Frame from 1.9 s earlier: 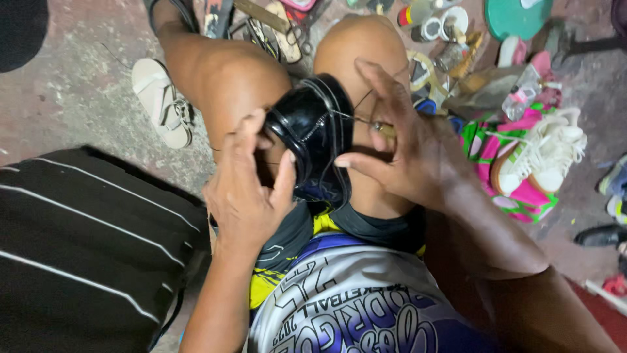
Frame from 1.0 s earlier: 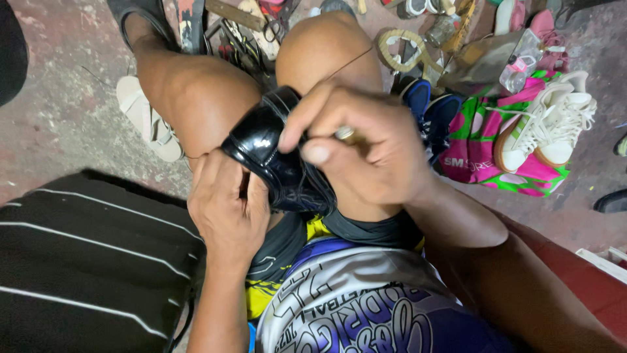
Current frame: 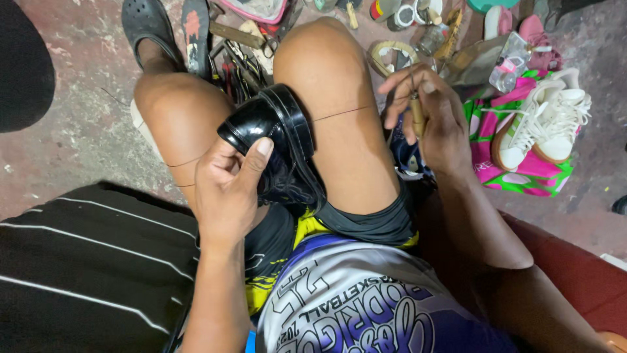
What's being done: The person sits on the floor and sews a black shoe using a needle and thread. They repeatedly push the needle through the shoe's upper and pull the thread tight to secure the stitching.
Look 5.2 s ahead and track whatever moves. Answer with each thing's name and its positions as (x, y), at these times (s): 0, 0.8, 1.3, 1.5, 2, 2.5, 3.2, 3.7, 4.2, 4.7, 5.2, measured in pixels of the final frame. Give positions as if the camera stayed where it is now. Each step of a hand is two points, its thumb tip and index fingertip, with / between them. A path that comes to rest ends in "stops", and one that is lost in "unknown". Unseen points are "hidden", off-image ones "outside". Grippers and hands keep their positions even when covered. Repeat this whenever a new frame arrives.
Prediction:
glossy black shoe: (272, 137) (274, 136) (275, 135) (276, 137) (279, 142) (273, 147) (265, 148) (268, 143) (278, 146) (284, 139) (286, 144)
wooden-handled sewing awl: (416, 106) (329, 137) (314, 132) (312, 135) (316, 137) (295, 142) (281, 140) (298, 134) (330, 127) (347, 119) (328, 136)
black sewing thread: (343, 113) (196, 156) (196, 156) (196, 156) (196, 156) (196, 156) (196, 156) (196, 156) (208, 177) (194, 136) hidden
left hand: (268, 145)/(269, 128) (278, 154)/(277, 139) (274, 151)/(277, 139) (275, 154)/(278, 140) (281, 163)/(282, 154) (276, 168)/(278, 173) (273, 165)/(275, 167) (269, 173)/(275, 154) (194, 200)/(182, 191) (208, 173)/(219, 167) (281, 157)/(287, 166)
right hand: (430, 85)/(402, 104) (352, 142)/(328, 126) (346, 146)/(320, 123) (354, 155)/(325, 125) (340, 137)/(325, 126) (314, 134)/(312, 132) (302, 132)/(307, 131) (302, 133)/(316, 125) (321, 135)/(338, 125) (327, 129)/(340, 121) (330, 143)/(340, 132)

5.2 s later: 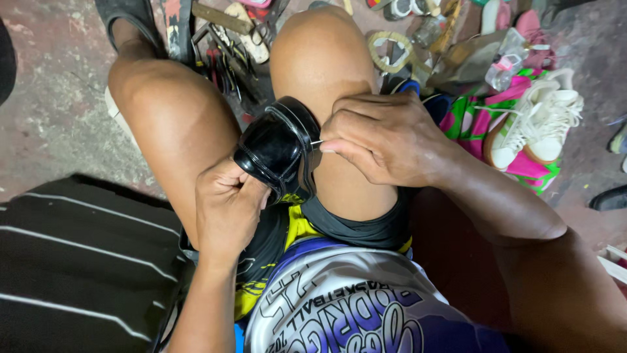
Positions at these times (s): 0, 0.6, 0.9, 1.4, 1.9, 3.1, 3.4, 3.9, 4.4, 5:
glossy black shoe: (276, 147) (274, 145) (278, 151) (269, 146) (265, 153) (252, 134) (269, 126) (275, 141) (273, 146) (271, 152)
wooden-handled sewing awl: (321, 142) (311, 139) (317, 140) (327, 124) hidden (378, 146) (302, 145) (328, 142) (357, 138) (326, 144)
black sewing thread: hidden hidden hidden hidden (329, 128) (328, 162) (317, 169) (330, 129) (331, 123) (240, 181)
left hand: (271, 161)/(277, 171) (265, 167)/(270, 163) (262, 167)/(266, 166) (258, 169)/(262, 178) (243, 183)/(227, 176) (312, 164)/(285, 103) (314, 164)/(253, 87) (318, 168)/(254, 84) (231, 162)/(216, 147) (220, 190)/(203, 232)
right hand: (323, 150)/(334, 138) (335, 151)/(336, 135) (317, 158)/(335, 133) (315, 150)/(355, 113) (350, 127)/(400, 115) (338, 166)/(350, 158) (310, 138)/(314, 125) (538, 33)/(545, 37) (350, 132)/(329, 98) (288, 181)/(278, 118)

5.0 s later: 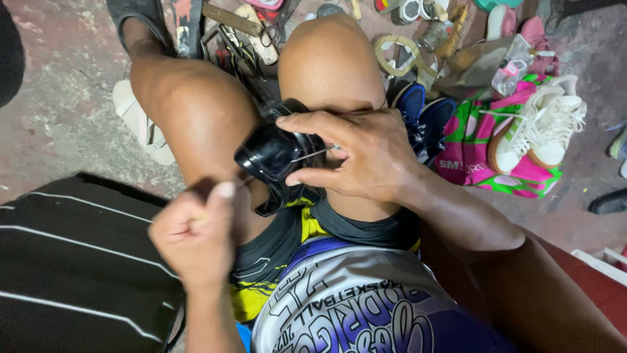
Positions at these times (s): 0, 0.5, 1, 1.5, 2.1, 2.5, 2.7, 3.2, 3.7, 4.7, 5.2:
glossy black shoe: (278, 154) (274, 155) (275, 152) (268, 151) (262, 169) (261, 146) (272, 144) (287, 144) (284, 144) (276, 151) (265, 152)
wooden-handled sewing awl: (331, 148) (335, 138) (370, 151) (373, 135) (306, 146) (389, 95) (384, 106) (331, 153) (326, 151) (317, 159) (300, 159)
black sewing thread: (245, 181) (214, 181) (330, 134) (320, 147) (341, 92) (325, 114) (343, 115) (367, 108) stops
left hand: (225, 190)/(207, 231) (204, 184)/(178, 158) (250, 169)/(238, 189) (239, 185)/(231, 178) (258, 195)/(247, 207) (278, 161)/(272, 143) (282, 165)/(281, 148) (293, 177)/(285, 147) (297, 171)/(293, 154) (296, 178)/(296, 165) (289, 176)/(292, 162)
right hand: (293, 183)/(285, 121) (296, 178)/(288, 113) (337, 185)/(326, 91) (340, 147)/(354, 147) (265, 143)/(290, 151) (401, 66)/(376, 73) (389, 111)/(379, 106) (357, 163)/(337, 144) (358, 166)/(338, 146) (346, 159)/(324, 150) (316, 165)/(313, 158)

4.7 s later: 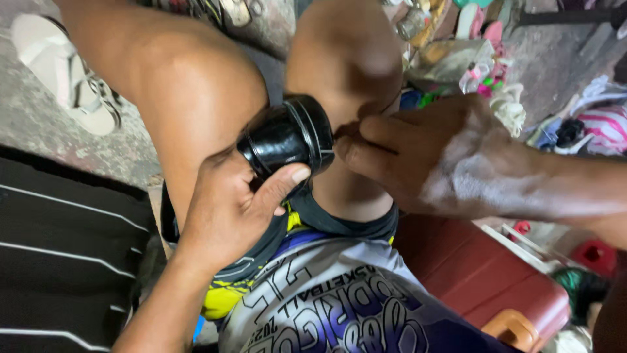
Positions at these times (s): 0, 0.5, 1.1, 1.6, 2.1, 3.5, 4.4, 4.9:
glossy black shoe: (287, 138) (275, 137) (271, 137) (292, 135) (308, 134) (317, 128) (291, 138) (292, 138)
wooden-handled sewing awl: (332, 150) (312, 150) (316, 145) (370, 147) (387, 146) (407, 144) (355, 156) (353, 149)
black sewing thread: (390, 104) (390, 104) (390, 104) (390, 104) (390, 104) (447, 98) (413, 98) (413, 95)
left hand: (304, 171)/(299, 154) (293, 167)/(294, 150) (292, 166)/(292, 155) (304, 172)/(298, 157) (292, 175)/(291, 155) (270, 154)/(283, 152) (282, 162)/(284, 176) (285, 165)/(280, 187)
right hand: (365, 154)/(343, 141) (332, 158)/(331, 150) (324, 149)/(340, 141) (354, 149)/(365, 145) (361, 151)/(377, 147) (376, 147)/(389, 143) (351, 162)/(366, 156) (350, 160)/(374, 143)

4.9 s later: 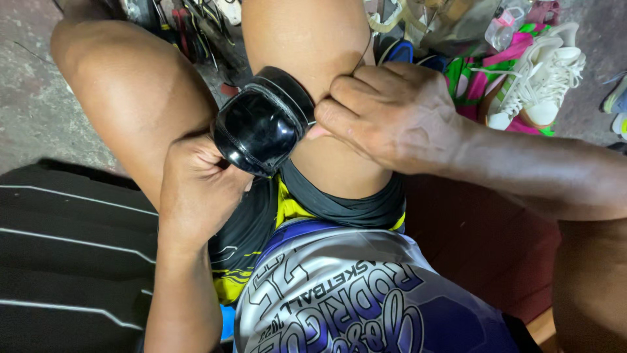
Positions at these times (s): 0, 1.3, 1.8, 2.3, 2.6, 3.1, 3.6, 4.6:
glossy black shoe: (263, 123) (253, 129) (257, 124) (227, 128) (227, 129) (228, 134) (256, 126) (247, 129)
wooden-handled sewing awl: (313, 123) (367, 113) (310, 133) (304, 145) (329, 138) (359, 130) (330, 129) (316, 123)
black sewing thread: (362, 55) (321, 131) (301, 137) (281, 166) (318, 106) (314, 117) (315, 128) (188, 180)
left hand: (261, 150)/(258, 171) (279, 178)/(258, 167) (249, 153)/(232, 135) (320, 171)/(259, 95) (327, 180)/(249, 87) (326, 177)/(239, 91) (230, 165)/(235, 141) (111, 183)/(89, 178)
right hand: (315, 134)/(333, 113) (347, 133)/(397, 111) (307, 146)/(315, 110) (292, 169)/(300, 144) (448, 12)/(459, 15) (385, 119)/(371, 97) (304, 168)/(293, 95) (274, 156)/(258, 88)

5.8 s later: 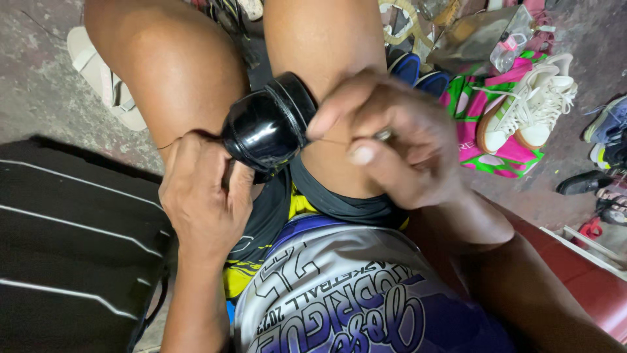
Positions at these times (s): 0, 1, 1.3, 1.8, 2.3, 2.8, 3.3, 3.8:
glossy black shoe: (269, 126) (263, 116) (268, 115) (278, 114) (278, 116) (280, 124) stops
wooden-handled sewing awl: (382, 135) (371, 91) (321, 130) (327, 137) (328, 137) (329, 146) (321, 146) (329, 144)
black sewing thread: (333, 141) (171, 157) stops
left hand: (247, 157)/(230, 156) (267, 138)/(262, 115) (270, 138)/(268, 114) (284, 142)/(282, 120) (289, 131)/(281, 119) (304, 170)/(285, 144) (298, 171)/(279, 147) (303, 169)/(278, 149)
right hand: (329, 141)/(347, 138) (384, 100)/(376, 90) (360, 140)/(333, 120) (365, 143)/(334, 125) (363, 146)/(341, 131) (358, 151)/(341, 138) (339, 149)/(331, 142) (320, 149)/(334, 141)

